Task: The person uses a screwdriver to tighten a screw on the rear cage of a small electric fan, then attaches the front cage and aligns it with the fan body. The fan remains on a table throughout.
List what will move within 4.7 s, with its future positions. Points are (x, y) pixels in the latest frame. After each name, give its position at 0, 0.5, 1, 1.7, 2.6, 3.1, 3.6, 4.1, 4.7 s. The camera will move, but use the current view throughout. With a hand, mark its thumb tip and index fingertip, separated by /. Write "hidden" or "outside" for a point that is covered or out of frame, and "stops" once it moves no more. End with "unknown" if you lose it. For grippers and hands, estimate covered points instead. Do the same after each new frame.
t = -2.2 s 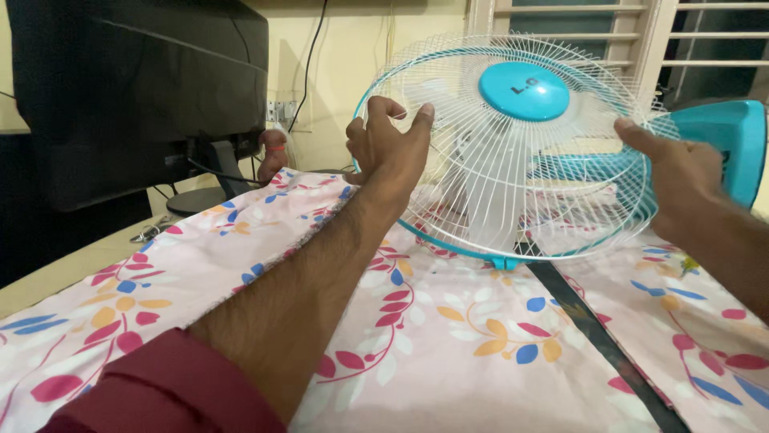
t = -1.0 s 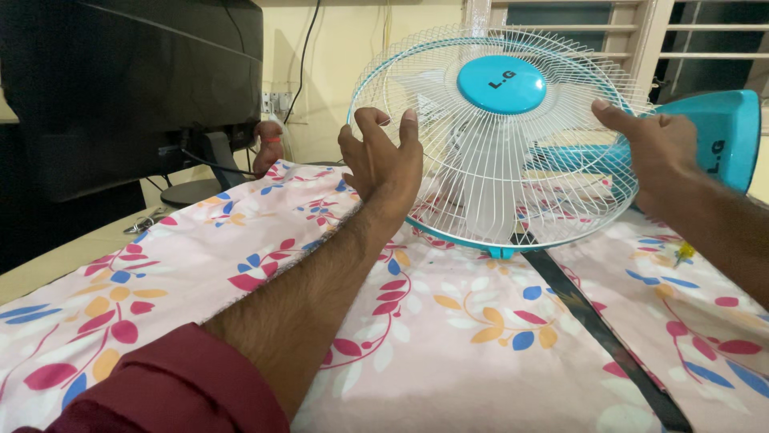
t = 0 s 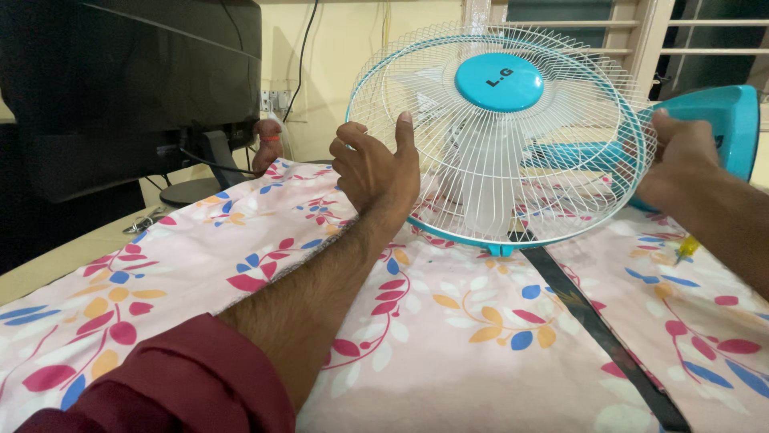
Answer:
left hand: (409, 120)/(360, 130) (410, 119)/(362, 129) (410, 120)/(364, 130) (410, 119)/(365, 132) (396, 120)/(355, 137) (395, 121)/(356, 140) (393, 122)/(352, 140) (395, 121)/(356, 137) (349, 123)/(328, 148)
right hand: (665, 111)/(638, 119) (651, 139)/(641, 140) (647, 208)/(615, 187) (644, 140)/(612, 135) (651, 143)/(620, 147) (637, 142)/(581, 149) (593, 219)/(586, 170) (638, 172)/(595, 156) (663, 155)/(624, 147)

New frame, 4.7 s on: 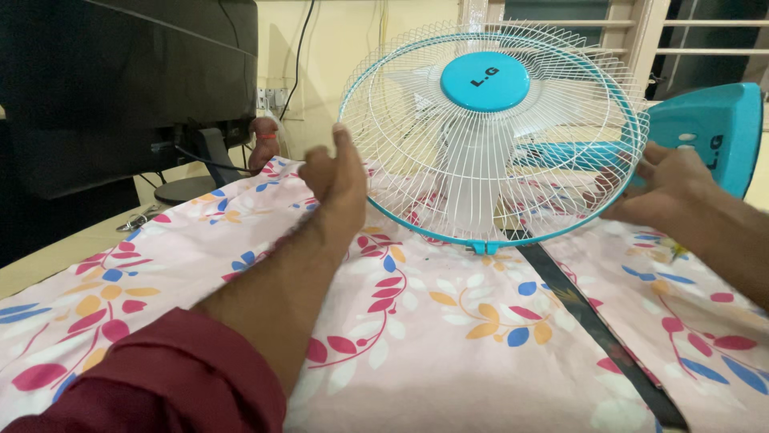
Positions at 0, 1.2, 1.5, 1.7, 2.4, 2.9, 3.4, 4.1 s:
left hand: (344, 123)/(323, 147) (338, 143)/(370, 152) (335, 141)/(368, 152) (335, 142)/(368, 153) (333, 143)/(368, 153) (330, 133)/(369, 149) (376, 124)/(378, 151) (432, 92)/(352, 56)
right hand: (656, 154)/(618, 146) (608, 209)/(627, 137) (620, 189)/(635, 140) (647, 102)/(645, 106) (666, 102)/(636, 96) (660, 69)/(640, 112) (617, 96)/(578, 122) (579, 94)/(655, 26)

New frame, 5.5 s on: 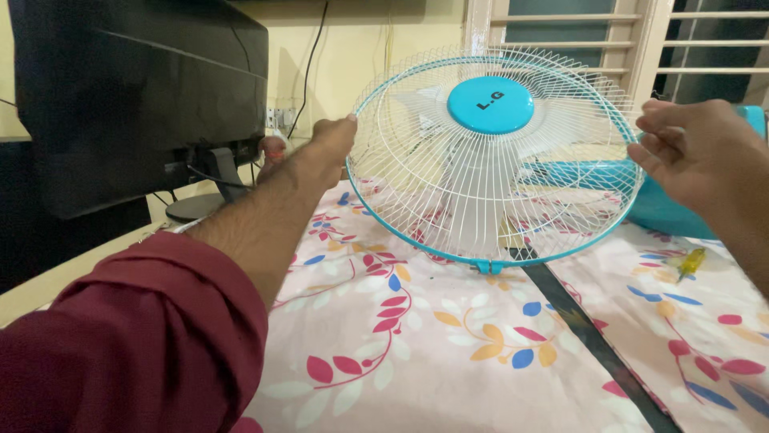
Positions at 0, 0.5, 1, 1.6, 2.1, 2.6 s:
left hand: (353, 118)/(346, 131) (355, 113)/(375, 134) (357, 115)/(358, 141) (389, 104)/(350, 121) (441, 126)/(348, 132) (446, 128)/(349, 128)
right hand: (653, 114)/(645, 109) (586, 132)/(589, 128) (564, 152)/(584, 141) (592, 148)/(614, 135) (652, 188)/(623, 187) (630, 203)/(620, 190)

